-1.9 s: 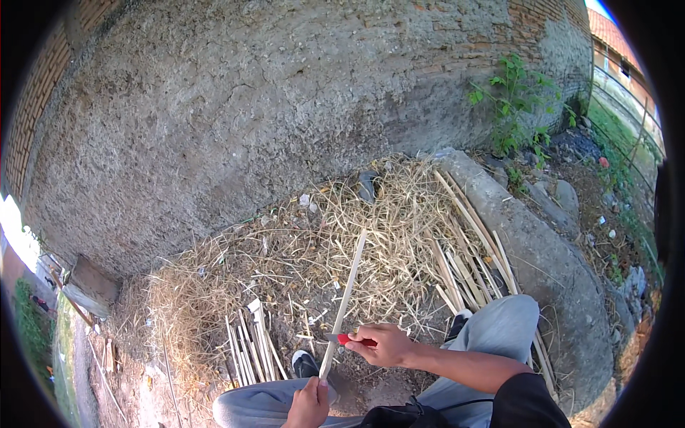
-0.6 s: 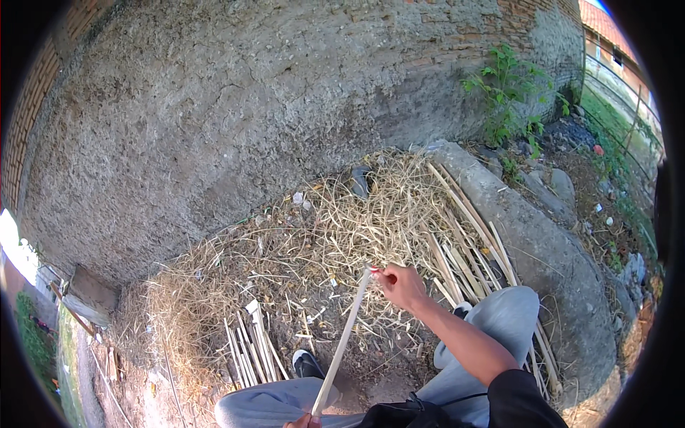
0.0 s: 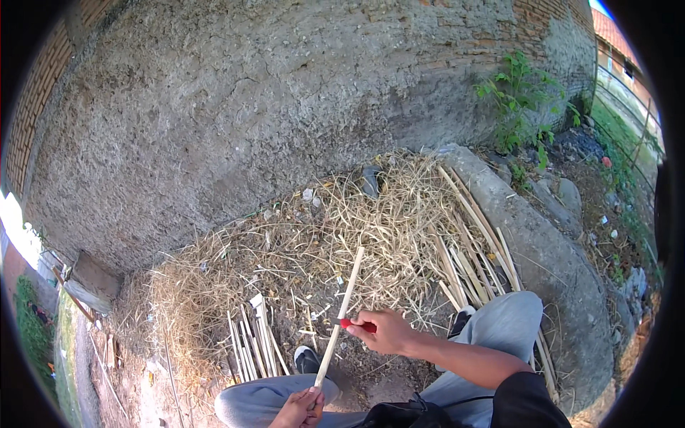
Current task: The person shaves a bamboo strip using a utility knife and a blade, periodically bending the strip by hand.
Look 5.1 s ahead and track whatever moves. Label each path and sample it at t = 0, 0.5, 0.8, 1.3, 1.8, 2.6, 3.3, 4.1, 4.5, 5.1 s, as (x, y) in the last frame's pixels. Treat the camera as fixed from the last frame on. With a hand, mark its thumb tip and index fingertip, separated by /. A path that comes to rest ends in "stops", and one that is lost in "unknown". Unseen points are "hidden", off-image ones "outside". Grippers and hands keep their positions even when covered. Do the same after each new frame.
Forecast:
long bamboo strip: (335, 334) (335, 328) (310, 344) (337, 338) (346, 333) (347, 338) (345, 331) (342, 353) (340, 345) (339, 348)
red utility knife: (356, 325) (352, 329) (408, 254) (407, 270) (416, 261) (417, 256) (386, 288) (398, 281) (377, 297) (410, 261)
left hand: (310, 388)/(317, 402) (323, 405)/(322, 404) (285, 425)/outside (292, 392)/(290, 407) (298, 391)/(295, 407) (324, 355)/(342, 368) (341, 335)/(345, 350) (340, 355)/(340, 369) (339, 341)/(338, 356) (334, 348)/(331, 365)
right hand: (351, 331)/(359, 329) (352, 333)/(357, 330) (407, 258)/(413, 265) (392, 259)/(390, 261) (398, 252)/(395, 251) (399, 246)/(399, 247) (386, 289)/(393, 287) (402, 286)/(401, 287) (389, 300)/(387, 300) (412, 271)/(416, 270)

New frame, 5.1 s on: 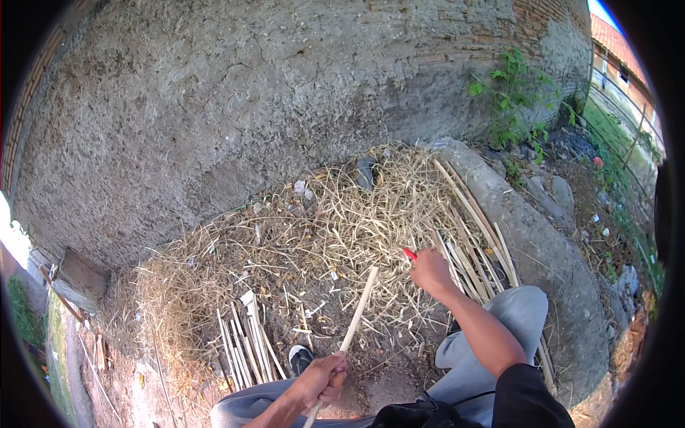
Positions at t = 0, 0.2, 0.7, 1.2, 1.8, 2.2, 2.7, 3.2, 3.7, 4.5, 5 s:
long bamboo strip: (344, 349) (342, 343) (358, 347) (342, 340) (338, 339) (360, 348) (337, 340) (335, 348) (359, 352) (332, 341) (330, 346)
red utility knife: (413, 256) (387, 283) (420, 258) (388, 279) (385, 280) (403, 272) (382, 292) (406, 261) (397, 273) stops
left hand: (338, 350)/(335, 368) (342, 341)/(340, 357) (355, 353)/(353, 371) (343, 339)/(342, 355) (338, 339)/(339, 356) (360, 352)/(360, 372) (340, 338)/(338, 356) (335, 346)/(337, 363) (360, 351)/(361, 366) (338, 328)/(340, 346) (335, 328)/(338, 343)
right hand: (415, 266)/(419, 265) (396, 288)/(396, 284) (425, 260)/(426, 263) (395, 284)/(395, 283) (393, 283)/(393, 283) (409, 275)/(410, 277) (391, 297)/(388, 292) (409, 273)/(411, 272) (404, 278)/(404, 281) stops

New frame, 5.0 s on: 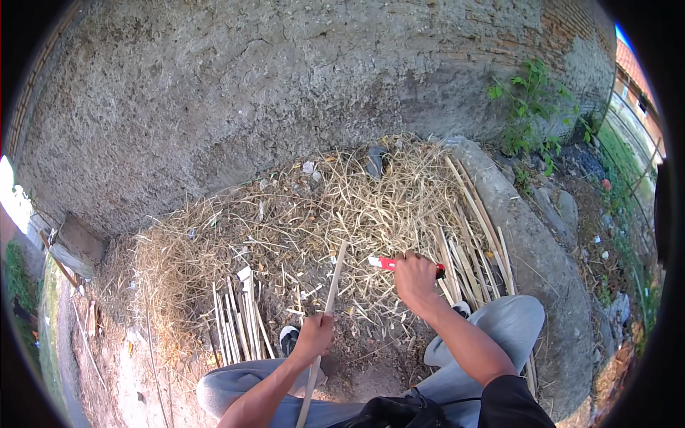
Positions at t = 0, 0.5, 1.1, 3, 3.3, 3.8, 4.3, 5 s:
long bamboo strip: (323, 330) (336, 324) (352, 315) (342, 310) (341, 306) (341, 305) (343, 312) (338, 306)
red utility knife: (395, 265) (377, 282) (409, 254) (368, 293) (365, 290) (365, 288) (428, 227) (361, 305)
left hand: (330, 312)/(332, 328) (341, 308)/(342, 324) (341, 340)/(348, 349) (335, 331)/(339, 346) (333, 331)/(336, 346) (332, 335)/(334, 349) (328, 341)/(330, 355) (332, 323)/(335, 335)
right hand: (405, 269)/(403, 267) (353, 279)/(358, 291) (392, 241)/(390, 248) (364, 296)/(372, 294) (361, 294)/(371, 293) (363, 291)/(368, 289) (431, 229)/(432, 236) (356, 311)/(365, 308)

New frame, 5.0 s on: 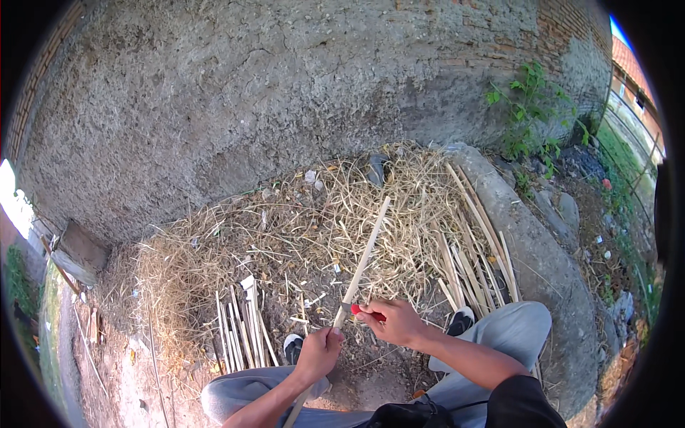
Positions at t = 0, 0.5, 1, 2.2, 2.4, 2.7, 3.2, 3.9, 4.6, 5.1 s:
long bamboo strip: (341, 314) (344, 313) (363, 311) (319, 279) (304, 256) (302, 243) (288, 245) (282, 254) (287, 258) (306, 273)
red utility knife: (365, 312) (380, 285) (400, 281) (461, 245) (484, 224) (486, 200) (477, 206) (474, 205) (483, 199) (481, 204)
left hand: (336, 330)/(339, 342) (339, 330)/(341, 339) (356, 345)/(351, 326) (286, 310)/(293, 291) (268, 283)/(280, 265) (265, 262)/(276, 247) (253, 260)/(260, 246) (244, 269)/(246, 265) (262, 267)/(264, 259) (289, 284)/(286, 277)
right hand: (360, 318)/(369, 315) (372, 293)/(374, 297) (381, 275)/(382, 279) (444, 234)/(440, 230) (477, 201)/(471, 198) (469, 183)/(469, 176) (456, 192)/(458, 181) (434, 206)/(447, 200) (447, 198)/(461, 189) (456, 193)/(472, 177)

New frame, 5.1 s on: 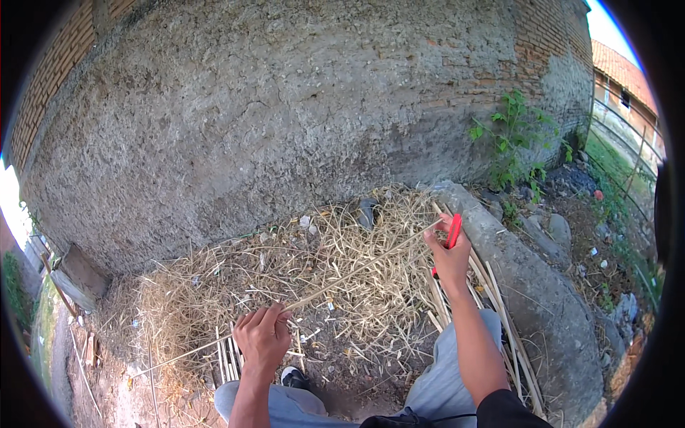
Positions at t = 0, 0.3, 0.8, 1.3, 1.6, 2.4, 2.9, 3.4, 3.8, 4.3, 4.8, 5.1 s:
long bamboo strip: (296, 304) (307, 326) (351, 341) (329, 334) (332, 339) (331, 345) (332, 345) (341, 362) (326, 345) (352, 351) (344, 333) (343, 337)
red utility knife: (451, 240) (437, 241) (420, 259) (371, 291) (361, 321) (352, 336) (356, 328) (392, 287) (380, 304) (380, 322) (370, 333) (364, 332)
left hand: (282, 314)/(280, 308) (271, 351)/(268, 345) (335, 356)/(337, 351) (330, 332)/(340, 338) (333, 338)/(342, 344) (333, 346)/(339, 357) (333, 349)/(339, 361) (336, 376)/(339, 386) (325, 351)/(333, 361) (352, 361)/(356, 365) (340, 358)/(345, 368) (344, 355)/(348, 370)
right hand: (427, 232)/(442, 216) (414, 240)/(425, 220) (395, 262)/(403, 241) (375, 292)/(376, 282) (355, 326)/(361, 320) (348, 339)/(357, 338) (352, 332)/(361, 330) (388, 290)/(393, 294) (377, 308)/(379, 311) (362, 320)/(363, 319) (370, 334)/(375, 333) (371, 332)/(372, 329)

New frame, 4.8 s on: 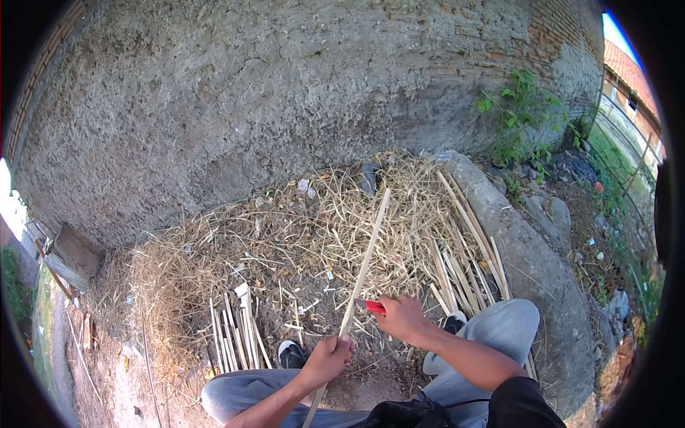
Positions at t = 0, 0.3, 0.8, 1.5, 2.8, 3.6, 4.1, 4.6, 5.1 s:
red utility knife: (378, 308) (371, 307) (371, 302) (375, 286) (383, 307) (374, 312) (374, 318) (392, 290) (376, 316)
left hand: (347, 336)/(351, 347) (351, 333)/(355, 349) (349, 337)/(348, 352) (335, 329)/(343, 344) (339, 340)/(345, 352) (338, 346)/(347, 361) (336, 337)/(344, 353) (341, 342)/(345, 359) (338, 336)/(343, 352)
right hand: (378, 309)/(383, 307) (379, 307)/(379, 304) (378, 302)/(377, 301) (371, 291)/(381, 275) (376, 308)/(382, 308) (371, 318)/(377, 316) (368, 323)/(374, 319) (387, 294)/(392, 295) (370, 320)/(378, 315)

